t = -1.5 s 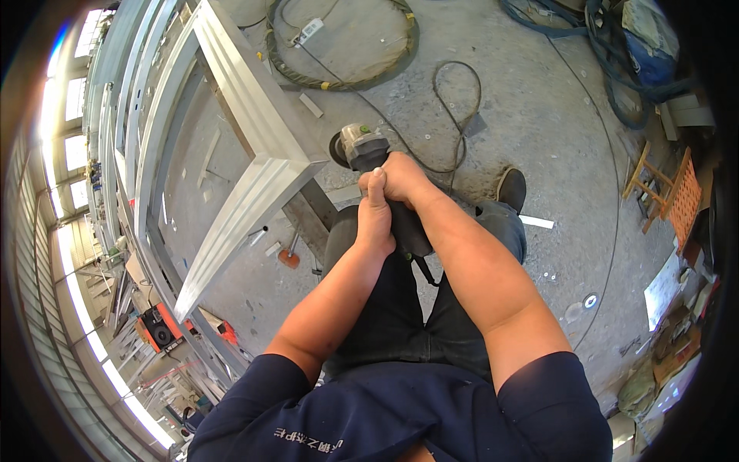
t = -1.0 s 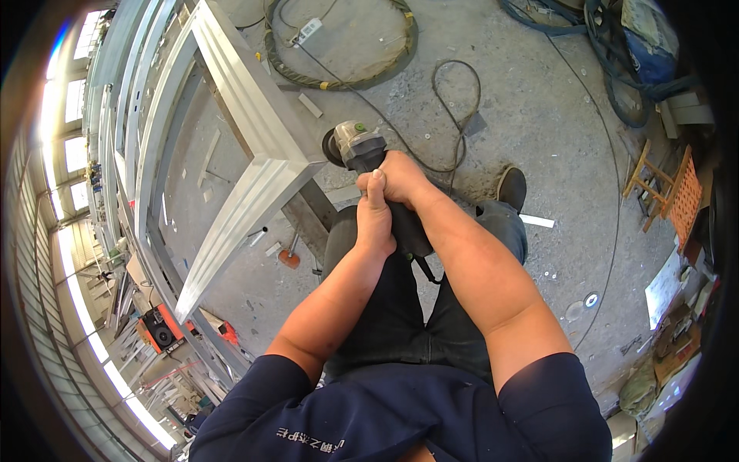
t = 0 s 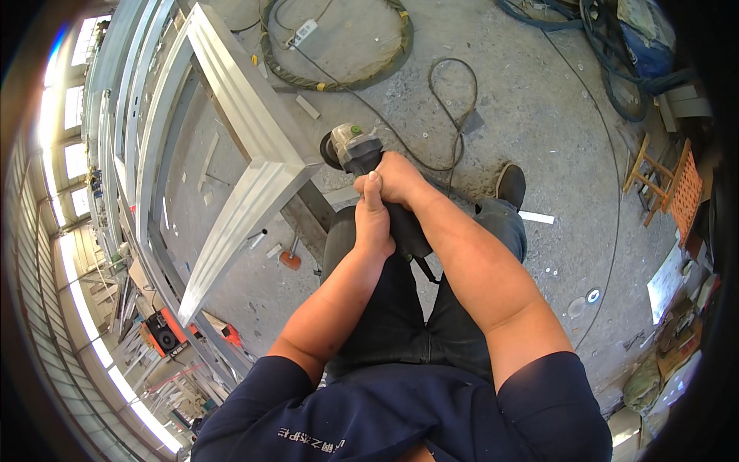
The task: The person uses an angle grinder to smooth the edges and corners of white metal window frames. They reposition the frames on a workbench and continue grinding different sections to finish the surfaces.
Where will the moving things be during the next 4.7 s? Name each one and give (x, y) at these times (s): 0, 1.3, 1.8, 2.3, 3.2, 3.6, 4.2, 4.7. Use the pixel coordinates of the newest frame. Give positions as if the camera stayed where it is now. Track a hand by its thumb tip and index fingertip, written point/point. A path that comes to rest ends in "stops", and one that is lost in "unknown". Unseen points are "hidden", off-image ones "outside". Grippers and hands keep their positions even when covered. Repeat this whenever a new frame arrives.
angle grinder: (374, 177) (366, 178) (408, 167) (530, 189) (649, 38) (659, 85) (449, 379) outside
left hand: (367, 174)/(394, 177) (365, 184)/(383, 180) (425, 174)/(415, 177) (439, 229)/(422, 215) (371, 371)/(369, 378) (333, 408)/(330, 407) (233, 322)/(239, 323) (244, 314)/(245, 312)
right hand: (362, 187)/(376, 184) (355, 191)/(368, 180) (393, 170)/(400, 169) (533, 174)/(522, 173) outside/(619, 12) (643, 24)/(636, 50) (484, 277)/(449, 290) outside/(393, 461)

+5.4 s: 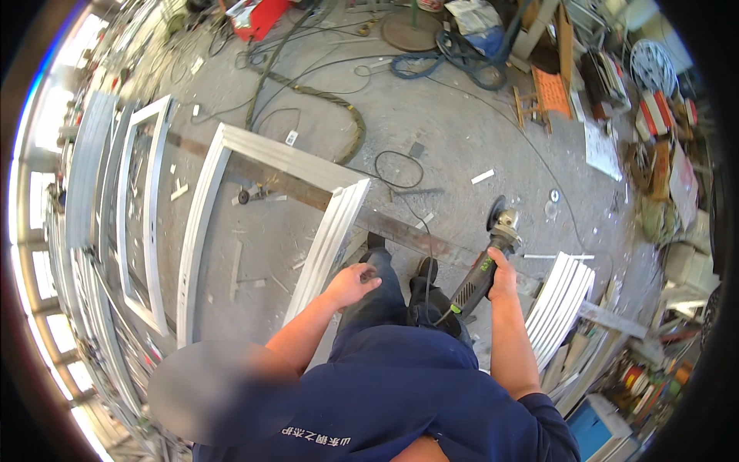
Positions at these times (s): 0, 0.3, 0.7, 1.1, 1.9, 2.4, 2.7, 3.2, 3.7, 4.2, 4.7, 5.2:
angle grinder: (487, 263) (464, 257) (460, 248) (459, 241) (414, 217) (395, 199) (376, 186) (368, 185) (336, 199) (327, 198) stops
white metal window frame: (256, 254) (256, 254) (260, 241) (249, 239) (238, 236) (242, 237) (233, 223) (243, 198) stops
left hand: (378, 282)/(372, 271) (347, 262)/(335, 256) (317, 254)/(306, 254) (307, 249)/(296, 247) (278, 231)/(274, 244) (289, 251)/(296, 274) (286, 246)/(288, 271) (279, 233)/(282, 250) (341, 201)/(333, 211) (338, 190)/(331, 204) (330, 197)/(324, 205) (326, 199)/(321, 205)
right hand: (490, 250)/(487, 252) (471, 242)/(466, 246) (466, 234)/(460, 238) (467, 223)/(460, 228) (418, 201)/(416, 204) (394, 188)/(397, 193) (377, 173)/(381, 178) (365, 177)/(368, 182) (331, 188)/(333, 194) (322, 189)/(324, 197) (316, 195)/(323, 204) (317, 191)/(325, 204)

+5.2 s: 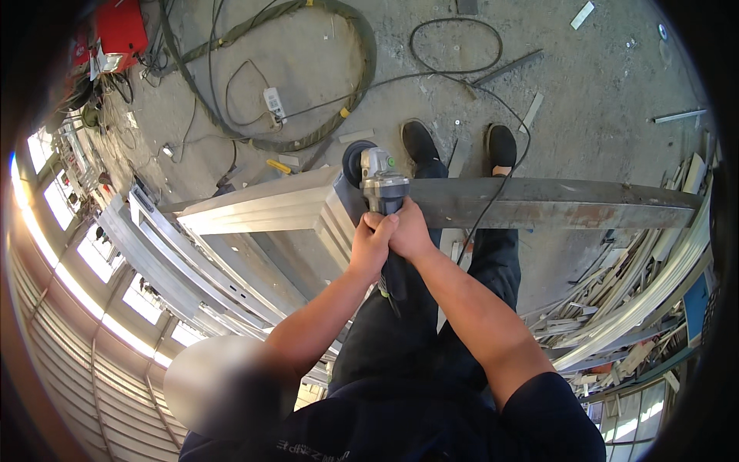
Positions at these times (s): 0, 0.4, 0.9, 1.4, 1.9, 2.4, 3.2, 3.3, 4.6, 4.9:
left hand: (392, 220)/(388, 223) (389, 225)/(384, 225) (386, 233)/(381, 225) (386, 234)/(380, 228) (385, 234)/(380, 229) (387, 228)/(383, 232) (390, 221)/(386, 226) (390, 221)/(386, 227) (394, 237)/(387, 228) (398, 233)/(392, 225)
right hand: (369, 220)/(391, 209) (366, 222)/(386, 207) (364, 228)/(385, 213) (364, 230)/(384, 216) (365, 233)/(387, 218) (367, 229)/(390, 217) (369, 219)/(394, 210) (369, 219)/(395, 210) (370, 235)/(392, 219) (373, 232)/(396, 215)

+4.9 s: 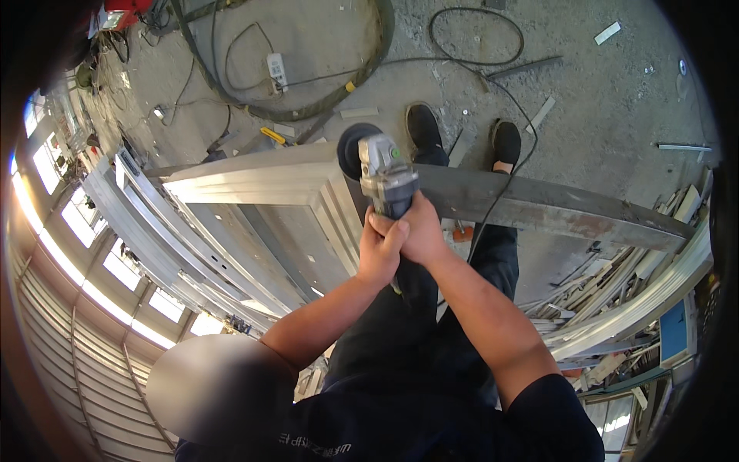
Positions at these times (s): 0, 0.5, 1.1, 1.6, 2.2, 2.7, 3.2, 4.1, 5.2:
angle grinder: (390, 199) (408, 125) (426, 127) (577, 263) (557, 362) (350, 433) (339, 420) (377, 421) outside
black power cord: (466, 64) (466, 64) (466, 64) (466, 64) (466, 64) (478, 108) (485, 146) hidden (488, 153)
left hand: (402, 217)/(394, 207) (407, 115)/(432, 121) (407, 108)/(439, 111) (542, 342)/(552, 300) (507, 413)/(510, 400) (372, 455)/(365, 446) (337, 424)/(336, 412) (373, 438)/(366, 423) outside
right hand: (376, 214)/(400, 197) (398, 149)/(411, 132) (413, 129)/(428, 126) (584, 196)/(579, 200) (567, 305)/(574, 267) (348, 441)/(334, 415) (490, 332)/(481, 306) (410, 420)/(401, 407) (108, 31)/(187, 12)

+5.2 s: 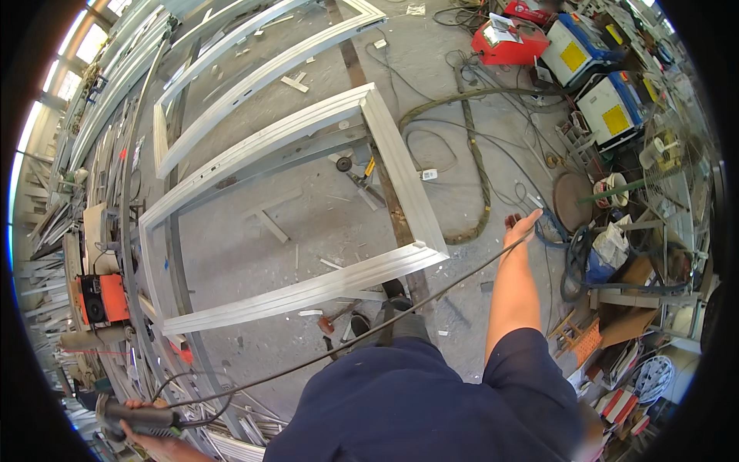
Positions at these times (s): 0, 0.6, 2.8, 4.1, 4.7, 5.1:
angle grinder: (136, 418) outside outside (119, 402) (96, 355) (106, 340)
black power cord: (404, 314) (429, 301) (142, 292) (200, 315) (171, 317) (171, 317)
white power strip: (428, 174) (433, 165) (120, 300) (203, 283) stops
left hand: (125, 417)/(125, 403) outside outside (117, 402)/(120, 398) (95, 357)/(98, 351) (107, 342)/(110, 338)
right hand: (541, 209)/(524, 214) (545, 127)/(527, 129) unknown

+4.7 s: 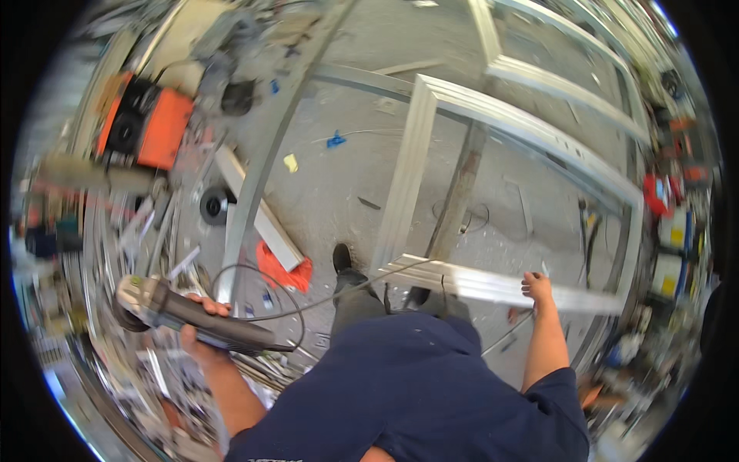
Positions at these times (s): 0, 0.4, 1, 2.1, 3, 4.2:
angle grinder: (191, 316) (201, 247) (266, 195) (393, 129) (502, 95) (478, 1)
left hand: (190, 329)/(195, 298) (210, 256)/(216, 243) (270, 201)/(274, 200) (317, 107)/(329, 101) (268, 89)/(256, 101) outside
right hand: (525, 273)/(524, 275) (477, 331)/(481, 333) (421, 359)/(428, 363) (414, 127)/(404, 123) (521, 92)/(507, 89) (493, 3)/(485, 3)

